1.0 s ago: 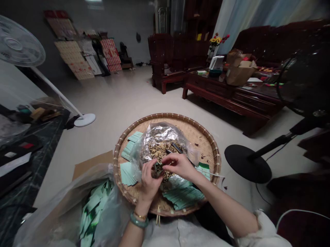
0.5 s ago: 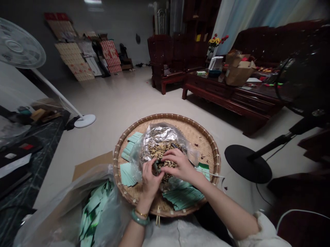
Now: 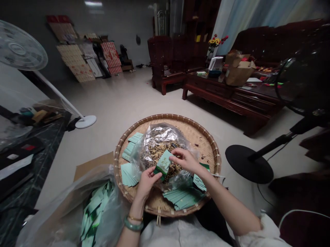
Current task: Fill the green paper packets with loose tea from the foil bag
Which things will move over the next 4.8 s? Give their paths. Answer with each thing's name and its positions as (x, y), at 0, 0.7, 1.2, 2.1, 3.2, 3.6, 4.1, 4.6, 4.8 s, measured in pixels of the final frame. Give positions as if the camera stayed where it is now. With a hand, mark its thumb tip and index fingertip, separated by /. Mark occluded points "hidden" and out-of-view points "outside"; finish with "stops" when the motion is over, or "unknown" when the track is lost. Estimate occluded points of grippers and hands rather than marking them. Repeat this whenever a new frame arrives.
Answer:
green paper tea packet: (163, 165) (167, 166) (169, 172) (163, 174) (165, 174) (164, 175) (163, 180) (163, 178) (161, 177)
black handheld heat sealer: (177, 150) (177, 150) (177, 150) (179, 153) (175, 162) (175, 163) (176, 167) (175, 163) (178, 156)
left hand: (163, 173)/(161, 169) (164, 175)/(161, 166) (168, 179)/(167, 169) (168, 172)/(165, 169) (171, 179)/(168, 173) (170, 179)/(168, 173) (162, 162)/(162, 161) (167, 171)/(166, 170) (165, 169)/(164, 167)
right hand: (170, 158)/(172, 160) (172, 155)/(171, 148) (166, 155)/(178, 162) (179, 158)/(179, 149) (174, 163)/(172, 162) (176, 166)/(173, 163) (175, 169)/(172, 167) (175, 165)/(172, 164) (179, 160)/(178, 154)

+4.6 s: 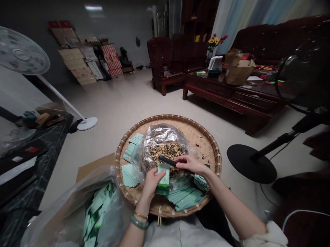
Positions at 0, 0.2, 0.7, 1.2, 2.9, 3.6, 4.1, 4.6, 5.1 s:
green paper tea packet: hidden hidden hidden hidden hidden hidden (203, 179) (183, 174) (175, 169)
black handheld heat sealer: (173, 163) (177, 156) (184, 160) stops
right hand: (175, 166)/(172, 164) (179, 161)/(178, 155) (165, 169)/(167, 173) (168, 166)/(169, 167) (204, 179)/(199, 176) (206, 180)/(202, 180) (206, 177)/(202, 177) (192, 173)/(191, 170) (176, 169)/(177, 166)

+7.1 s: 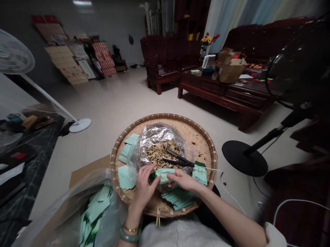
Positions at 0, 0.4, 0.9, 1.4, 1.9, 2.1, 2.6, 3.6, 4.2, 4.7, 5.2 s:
green paper tea packet: (163, 176) (163, 179) (155, 177) (152, 175) (151, 173) (151, 173) (151, 172) (149, 172) (149, 172) (149, 168) (152, 165)
left hand: (159, 177)/(158, 166) (159, 186)/(163, 172) (155, 181)/(155, 171) (152, 180)/(150, 169) (152, 178)/(148, 167) (152, 178)/(148, 168) (153, 178)/(149, 167) (151, 177)/(146, 167) (151, 176)/(146, 166) (151, 173)/(145, 163) (153, 170)/(149, 158)
right hand: (166, 176)/(160, 179) (164, 176)/(161, 181) (166, 154)/(164, 157) (159, 151)/(151, 145) (157, 152)/(153, 150) (156, 151)/(152, 142) (152, 153)/(148, 141) (156, 161)/(149, 151) (156, 158)/(150, 153) (158, 152)/(157, 150) (160, 157)/(157, 155)

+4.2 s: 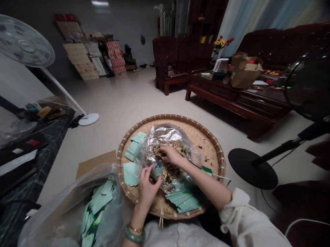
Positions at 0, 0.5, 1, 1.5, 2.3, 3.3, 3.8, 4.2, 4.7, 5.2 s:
green paper tea packet: (157, 171) (156, 167) (160, 165) (162, 165) (158, 168) (159, 168) (160, 164) (159, 167) stops
left hand: (158, 175)/(154, 165) (158, 172)/(153, 161) (161, 169)/(157, 157) (162, 168)/(160, 157) (159, 172)/(155, 161) (159, 172)/(155, 160) stops
right hand: (163, 158)/(158, 153) (166, 152)/(165, 150) (170, 157)/(166, 155) (168, 157)/(163, 154) (170, 149)/(165, 149) (167, 148)/(164, 147) (166, 154)/(161, 153) (165, 150)/(162, 149) (164, 150)/(162, 149) (165, 157)/(162, 158)

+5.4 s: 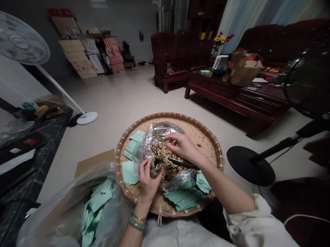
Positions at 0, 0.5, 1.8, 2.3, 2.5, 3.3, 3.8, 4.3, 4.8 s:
green paper tea packet: (156, 167) (165, 164) (169, 170) (166, 169) (166, 170) (168, 172) (165, 172) (170, 176) (169, 174)
black handheld heat sealer: (185, 163) (185, 163) (185, 163) (185, 163) (185, 163) (186, 158) (187, 155) (184, 163) (188, 164)
left hand: (158, 169)/(153, 157) (162, 170)/(160, 168) (174, 174)/(171, 171) (171, 171)/(168, 166) (171, 172)/(168, 167) (173, 175)/(172, 173) (171, 175)/(169, 173) (176, 177)/(174, 175) (174, 177)/(172, 176)
right hand: (165, 148)/(162, 146) (170, 156)/(170, 159) (169, 163)/(169, 161) (169, 165)/(172, 160) (170, 166)/(173, 162) (180, 160)/(179, 155) (185, 160)/(182, 152) (181, 165)/(177, 163) (183, 165)/(178, 163)

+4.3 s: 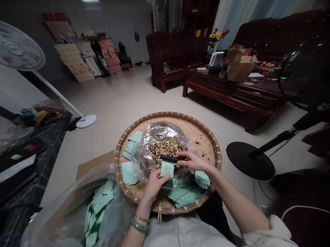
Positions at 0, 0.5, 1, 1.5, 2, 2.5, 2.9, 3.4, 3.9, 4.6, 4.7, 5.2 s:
green paper tea packet: (167, 174) (166, 172) (167, 172) (167, 169) (164, 166) (168, 170) (162, 165) (85, 221) hidden hidden hidden hidden
green paper tea packet: hidden hidden hidden hidden hidden hidden hidden hidden (169, 194) (164, 179) (163, 179) (165, 182)
black handheld heat sealer: (176, 161) (179, 161) (178, 159) (179, 159) (183, 155) (184, 161) stops
left hand: (172, 175)/(171, 173) (171, 174)/(169, 174) (171, 174)/(169, 174) (166, 173)/(167, 176) (161, 172)/(160, 177) (164, 176)/(165, 182) (159, 176)/(160, 181) (143, 171)/(142, 167) (152, 172)/(152, 169) (162, 174)/(158, 166) (162, 174)/(159, 166) (162, 174)/(159, 169)
right hand: (177, 163)/(173, 161) (178, 163)/(174, 161) (178, 162)/(175, 158) (177, 161)/(176, 158) (181, 156)/(177, 154) (172, 154)/(173, 157) (174, 149)/(176, 159) (166, 193)/(166, 192) (166, 188)/(167, 189) (170, 166)/(166, 160) (169, 170)/(162, 162) (167, 172)/(160, 166)

